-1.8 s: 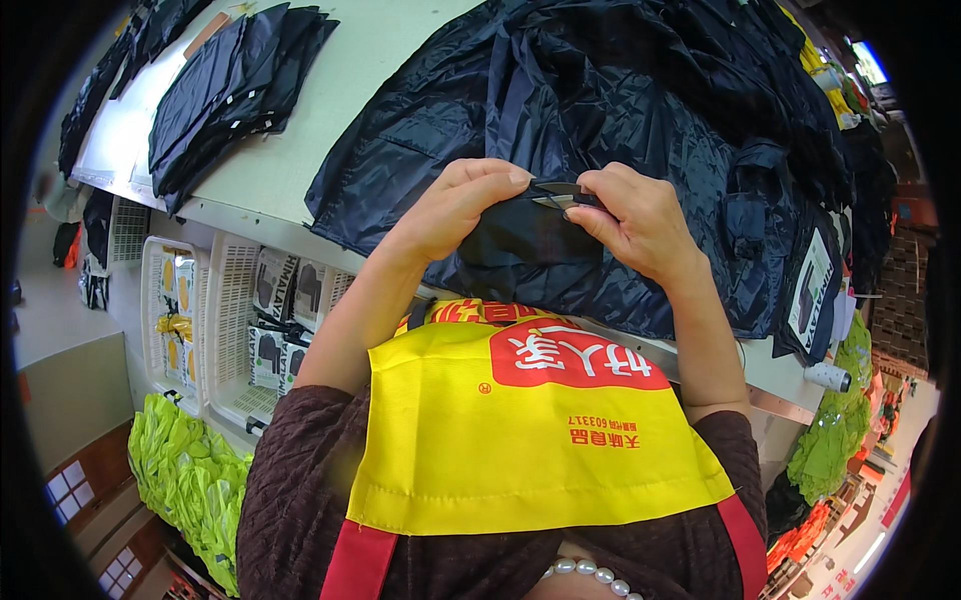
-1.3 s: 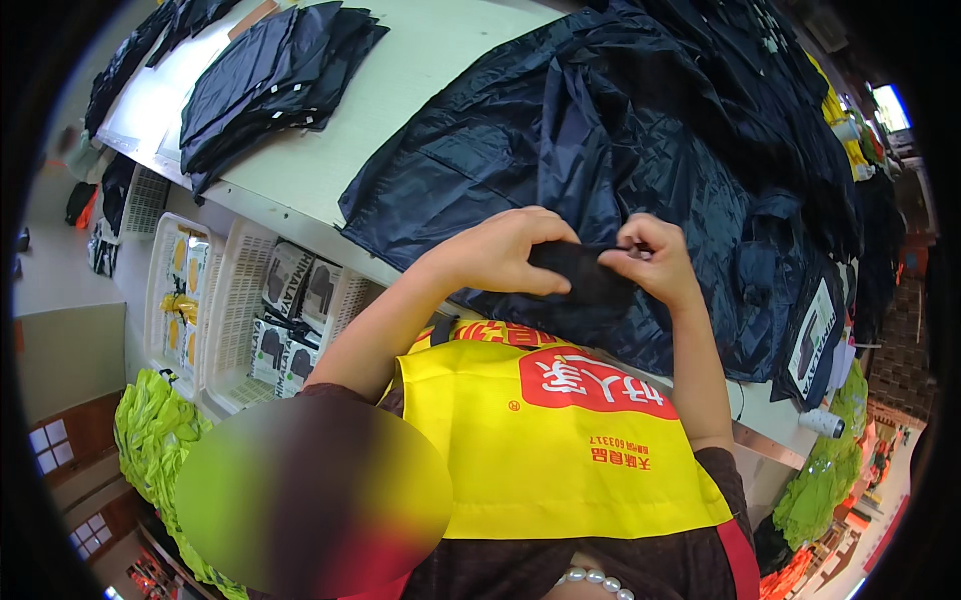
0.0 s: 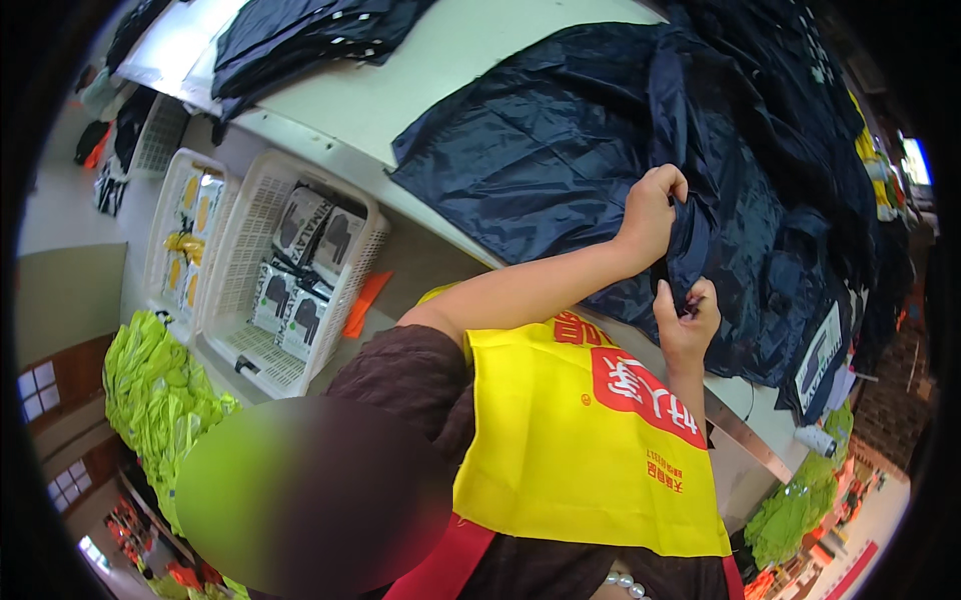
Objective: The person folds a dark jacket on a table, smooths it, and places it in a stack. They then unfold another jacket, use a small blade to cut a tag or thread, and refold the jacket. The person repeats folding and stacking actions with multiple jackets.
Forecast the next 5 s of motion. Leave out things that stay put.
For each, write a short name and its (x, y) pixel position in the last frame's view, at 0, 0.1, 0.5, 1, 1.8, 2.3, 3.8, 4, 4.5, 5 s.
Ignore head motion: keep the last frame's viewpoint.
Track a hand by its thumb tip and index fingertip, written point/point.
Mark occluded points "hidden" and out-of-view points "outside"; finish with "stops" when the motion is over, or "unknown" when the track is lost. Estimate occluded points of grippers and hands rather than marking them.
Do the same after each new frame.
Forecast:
dark navy jacket: (646, 187) (643, 184) (627, 186) (620, 188) (629, 189) (625, 196) (578, 200) (574, 196) (598, 186) (600, 191)
small thread snips: (689, 307) (689, 294) (646, 281) (595, 268) (575, 303) (585, 324) (482, 285) (485, 264) (491, 188) (474, 199)
left hand: (669, 202)/(671, 195) (642, 197)/(648, 191) (598, 298)/(610, 271) (371, 208)/(369, 212) (377, 183)/(380, 179) (390, 203)/(399, 215) (416, 217)/(424, 221) (414, 215)/(421, 214) (408, 206)/(416, 204) (428, 197)/(437, 195)
right hand: (669, 285)/(688, 299) (664, 279)/(684, 288) (695, 279)/(700, 277) (580, 270)/(587, 257) (580, 303)/(577, 292) (592, 322)/(586, 310) (477, 299)/(488, 293) (470, 279)/(481, 266) (469, 199)/(475, 197) (458, 211)/(469, 205)

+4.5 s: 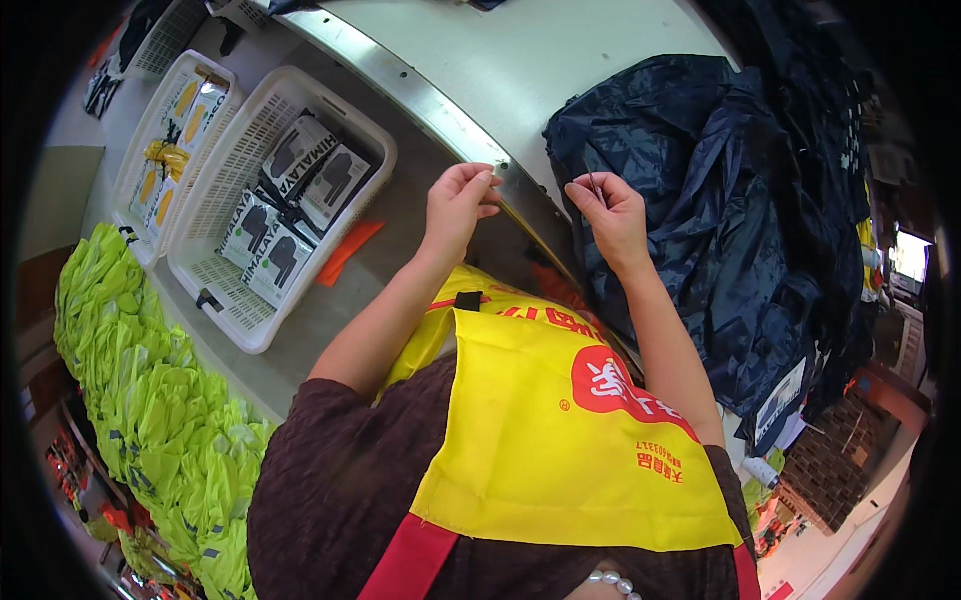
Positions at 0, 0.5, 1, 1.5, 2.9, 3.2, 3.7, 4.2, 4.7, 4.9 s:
dark navy jacket: (698, 225) (697, 229) (719, 234) (717, 231) (717, 268) (712, 263) (687, 247) (737, 282) stops
small thread snips: (595, 186) (573, 190) (589, 230) (601, 204) (731, 402) (730, 372) (724, 314) (767, 338) (756, 339) (742, 338)
left hand: (491, 171)/(494, 171) (528, 172)/(533, 172) (574, 183)/(582, 182) (584, 190)/(589, 190) (616, 303)/(645, 279) (581, 264)/(585, 263) (679, 284)/(678, 266) (718, 330)/(737, 297) (725, 317)/(736, 300) (717, 310)/(722, 301)
right hand: (570, 188)/(573, 188) (554, 197)/(563, 193) (601, 242)/(584, 250) (610, 214)/(605, 221) (724, 393)/(723, 399) (711, 402)/(708, 411) (714, 313)/(716, 317) (761, 336)/(755, 327) (749, 340)/(744, 332) (733, 337)/(730, 327)

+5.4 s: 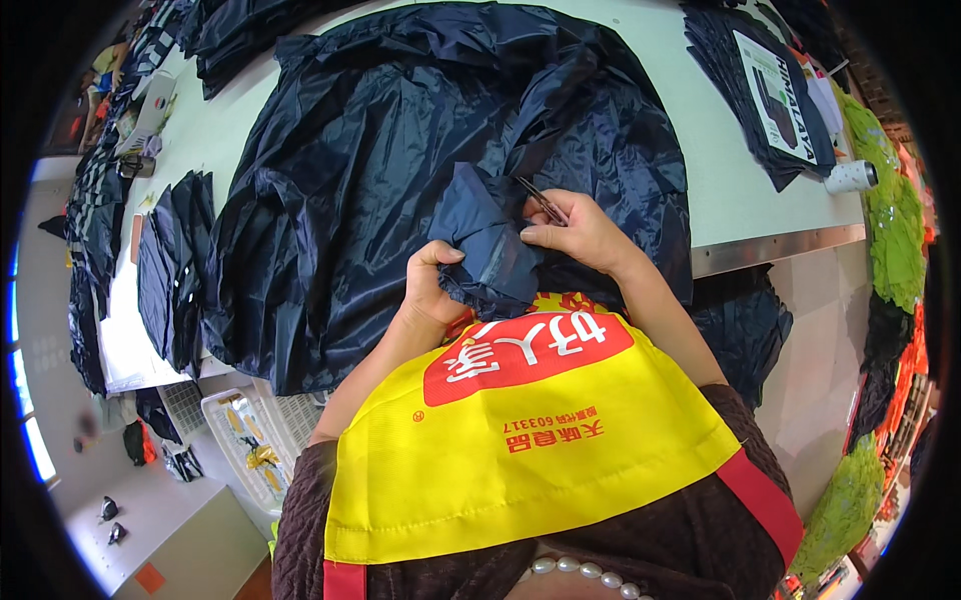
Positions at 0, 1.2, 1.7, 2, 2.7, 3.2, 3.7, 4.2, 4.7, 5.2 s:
dark navy jacket: (451, 187) (447, 196) (451, 194) (450, 192) (453, 198) (455, 197) (496, 173) (527, 165) (521, 173) (447, 187)
small thread snips: (542, 201) (539, 229) (556, 245) (544, 318) (587, 227) (573, 231) (587, 240) (589, 132) (596, 189) (711, 184)
left hand: (454, 251)/(490, 223) (501, 219)/(520, 226) (519, 236)/(535, 247) (515, 213)/(527, 213) (518, 217)/(533, 221) (525, 217)/(539, 219) (497, 317)/(510, 240) (564, 251)/(560, 213) (438, 241)/(446, 240) (221, 218)/(195, 204)
right hand: (523, 238)/(525, 226) (537, 240)/(538, 215) (572, 247)/(571, 236) (548, 293)/(552, 287) (587, 248)/(597, 210) (573, 251)/(580, 221) (548, 255)/(568, 241) (548, 138)/(570, 141) (551, 193)/(575, 194) (692, 184)/(697, 193)

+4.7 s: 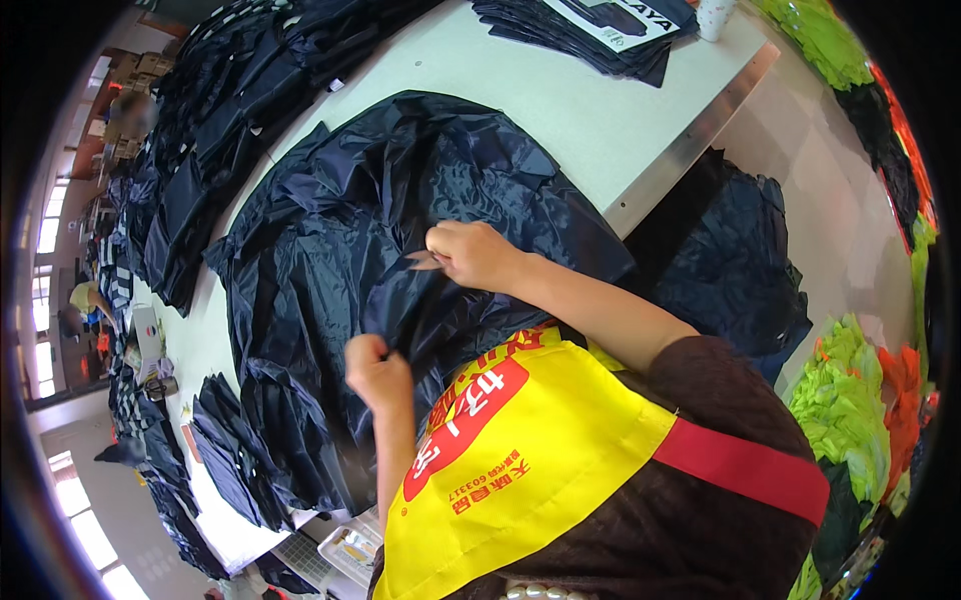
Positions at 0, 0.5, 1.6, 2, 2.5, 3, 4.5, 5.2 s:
dark navy jacket: (398, 270) (381, 298) (315, 340) (314, 365) (313, 410) (306, 381) (332, 347) (318, 357)
small thread snips: (426, 261) (581, 139) (572, 90) (572, 90) (572, 90) (572, 90) (418, 274) (476, 128)
left hand: (379, 355)/(380, 353) (233, 412)/(210, 411) (310, 325)/(325, 294) (309, 383)/(320, 357) (320, 419)/(329, 394) (388, 368)/(378, 343) (439, 296)/(429, 295) (449, 320)/(444, 319)
right hand: (426, 271)/(445, 257) (573, 149)/(587, 152) (412, 266)/(412, 272) (417, 277)/(422, 284) (381, 410)/(389, 396) (409, 360)/(406, 356) (470, 260)/(468, 251) (511, 123)/(516, 119)

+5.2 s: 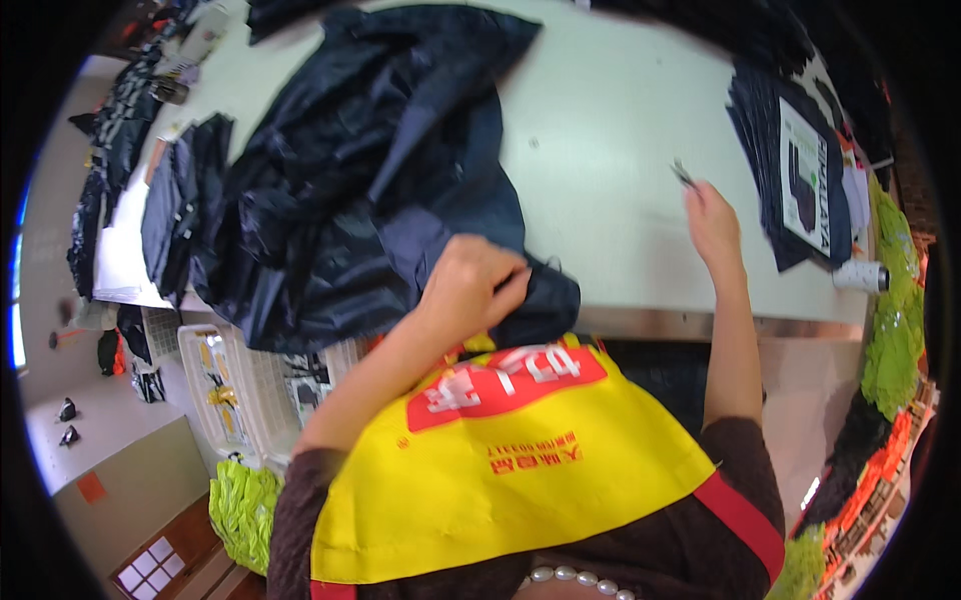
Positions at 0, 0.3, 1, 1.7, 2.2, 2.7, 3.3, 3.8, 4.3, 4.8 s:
dark navy jacket: (375, 195) (347, 182) (302, 201) (252, 477) (247, 166) (414, 115) (402, 143) (358, 166) (404, 162) (403, 169)
small thread snips: (686, 178) (732, 211) (713, 239) stops
left hand: (522, 280)/(517, 274) (356, 356)/(344, 357) (421, 257)/(413, 244) (170, 494)/(156, 491) unknown
right hand: (691, 192)/(693, 190) (725, 220)/(740, 210) (365, 172)/(353, 163) (415, 507)/(412, 471) unknown

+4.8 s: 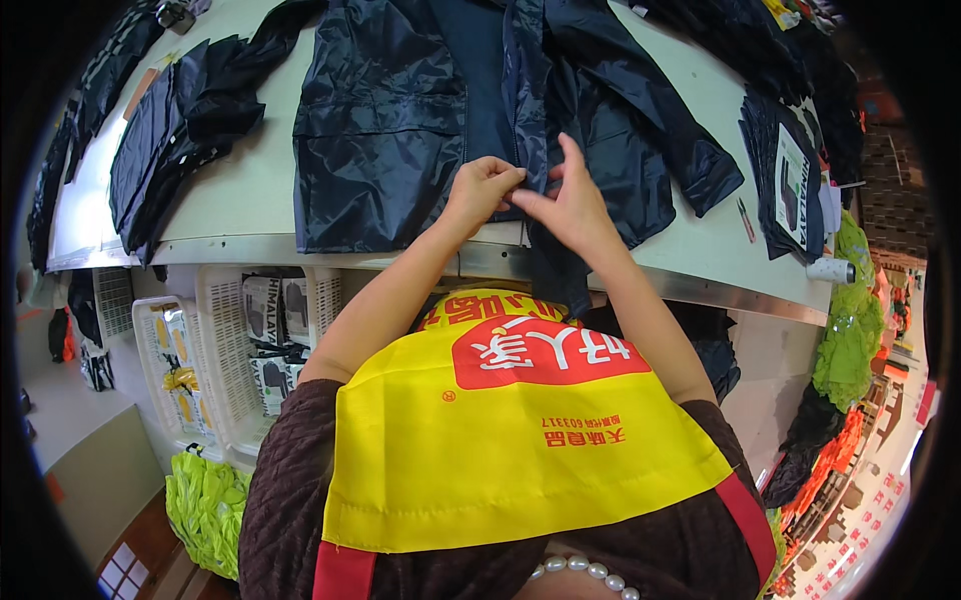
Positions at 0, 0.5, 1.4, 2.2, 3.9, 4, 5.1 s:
left hand: (522, 168)/(518, 177) (537, 159)/(531, 170) (496, 86)/(495, 95) (522, 141)/(505, 143) (490, 170)/(495, 177) (488, 172)/(495, 178) (503, 188)/(507, 186)
right hand: (528, 193)/(563, 143) (562, 189)/(555, 170) (512, 305)/(513, 306) (580, 203)/(558, 204) (520, 193)/(521, 189) (523, 192)/(523, 191) (526, 208)/(536, 199)

